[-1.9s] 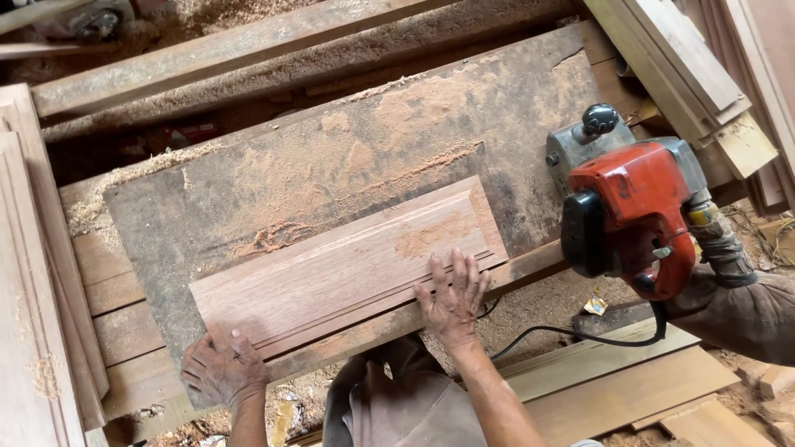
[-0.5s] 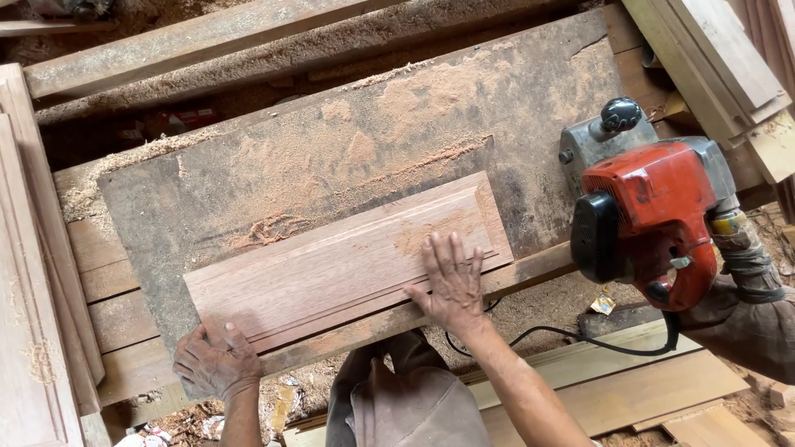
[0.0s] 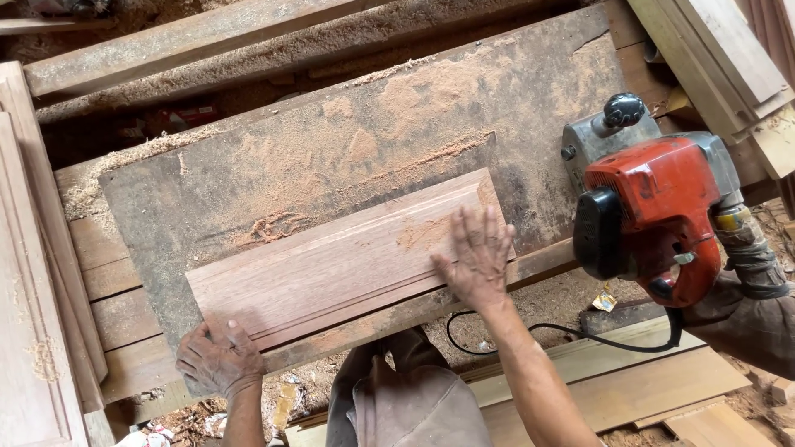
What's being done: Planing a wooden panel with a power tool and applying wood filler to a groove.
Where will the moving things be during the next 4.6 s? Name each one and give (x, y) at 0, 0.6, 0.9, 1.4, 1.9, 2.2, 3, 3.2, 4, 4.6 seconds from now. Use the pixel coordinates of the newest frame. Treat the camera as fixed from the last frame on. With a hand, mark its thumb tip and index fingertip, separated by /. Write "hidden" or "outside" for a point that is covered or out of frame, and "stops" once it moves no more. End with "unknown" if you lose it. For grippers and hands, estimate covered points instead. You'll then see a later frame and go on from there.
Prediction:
right hand: (430, 262)/(454, 213) (400, 272)/(422, 221) (384, 297)/(399, 246) (420, 266)/(452, 221) (397, 282)/(414, 234) (422, 268)/(453, 223) (444, 264)/(477, 220) (419, 311)/(442, 267) (428, 294)/(444, 263) (438, 262)/(445, 231)

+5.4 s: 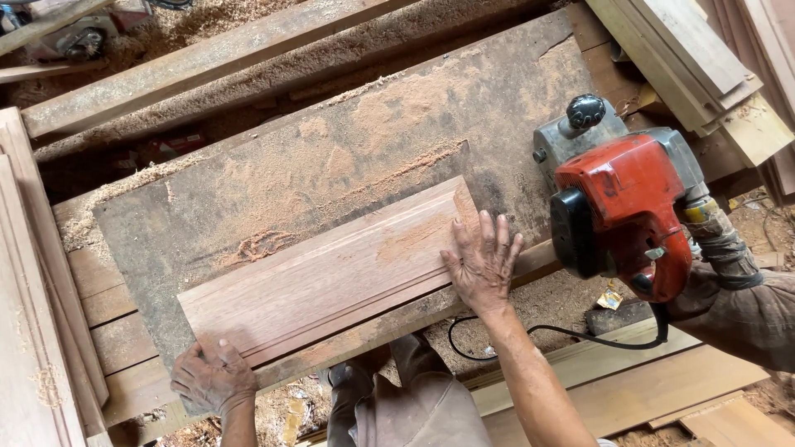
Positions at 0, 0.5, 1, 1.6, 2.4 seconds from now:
right hand: (442, 253)/(458, 220) (437, 251)/(451, 217) (435, 256)/(458, 219) (453, 162)/(456, 156) (354, 144)/(357, 149)

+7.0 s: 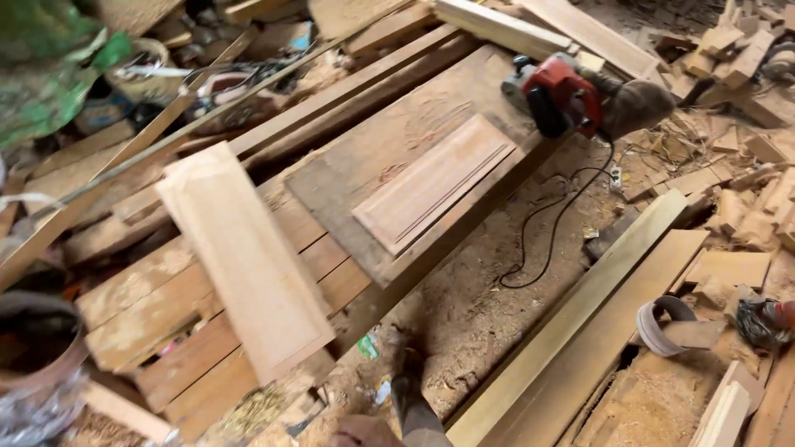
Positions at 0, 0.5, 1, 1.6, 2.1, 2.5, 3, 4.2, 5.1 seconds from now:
small white glue bottle: hidden hidden hidden (535, 180) (492, 166) (501, 148) (484, 149) (466, 138) (487, 131)

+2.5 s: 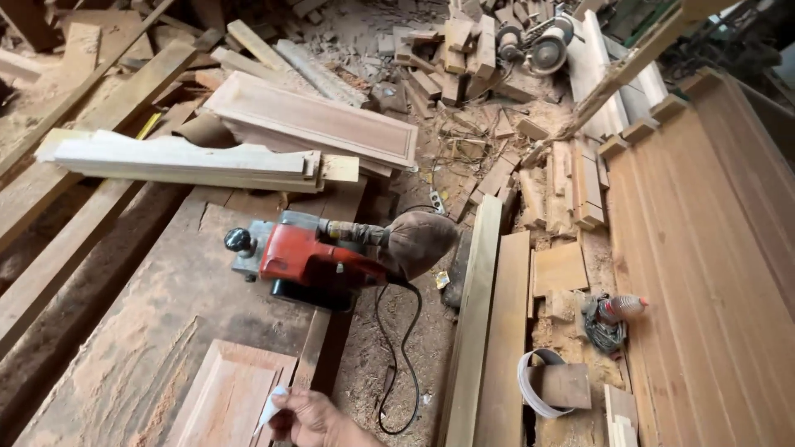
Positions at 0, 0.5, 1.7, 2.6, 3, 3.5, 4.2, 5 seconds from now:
small white glue bottle: (272, 405) (254, 396) (212, 411) (239, 385) (257, 383) (259, 350) (257, 348) (255, 355)
left hand: (234, 400)/(218, 399) outside outside outside outside outside stops
right hand: (269, 398)/(275, 400) (255, 390)/(258, 389) (205, 411)/(218, 405) (237, 381)/(246, 379) (254, 381)/(264, 376) (254, 351)/(265, 346) (251, 346)/(262, 343) (248, 353)/(260, 348)

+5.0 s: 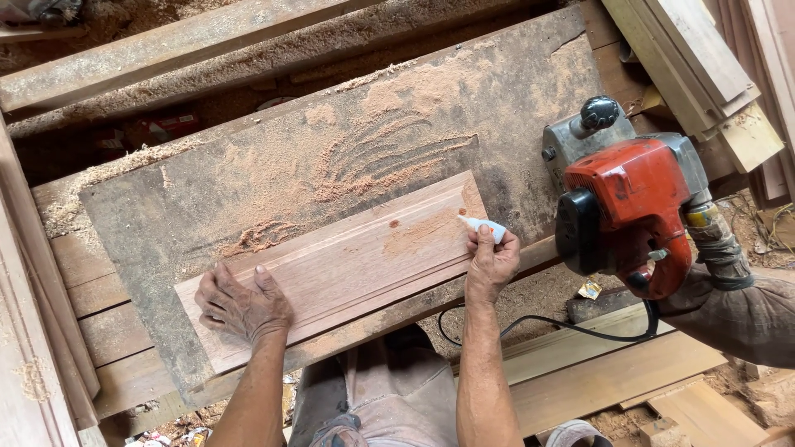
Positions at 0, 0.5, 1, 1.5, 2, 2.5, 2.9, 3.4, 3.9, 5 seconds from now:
small white glue bottle: (484, 228) (482, 229) (477, 231) (475, 231) (473, 231) (470, 230) (466, 234) (464, 234) stops
right hand: (483, 222)/(491, 227) (481, 222)/(489, 228) (476, 226)/(485, 231) (473, 226)/(484, 231) (471, 226)/(483, 230) (468, 225)/(480, 229) (463, 232)/(474, 235) (460, 230)/(471, 234) (459, 229)/(470, 233) (454, 233)/(466, 236)

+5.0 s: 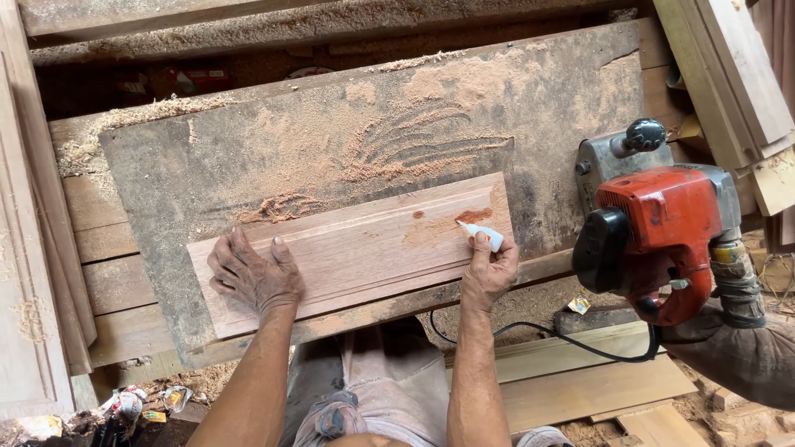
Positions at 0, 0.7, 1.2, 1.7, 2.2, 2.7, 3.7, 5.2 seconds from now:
small white glue bottle: (483, 235) (478, 234) (477, 235) (475, 237) (474, 236) (470, 237) (464, 238) (458, 239)
right hand: (479, 230)/(489, 236) (475, 231)/(484, 237) (474, 232)/(485, 237) (471, 233)/(483, 238) (470, 233)/(481, 239) (467, 234)/(479, 240) (461, 235)/(472, 241) (457, 238)/(467, 242)

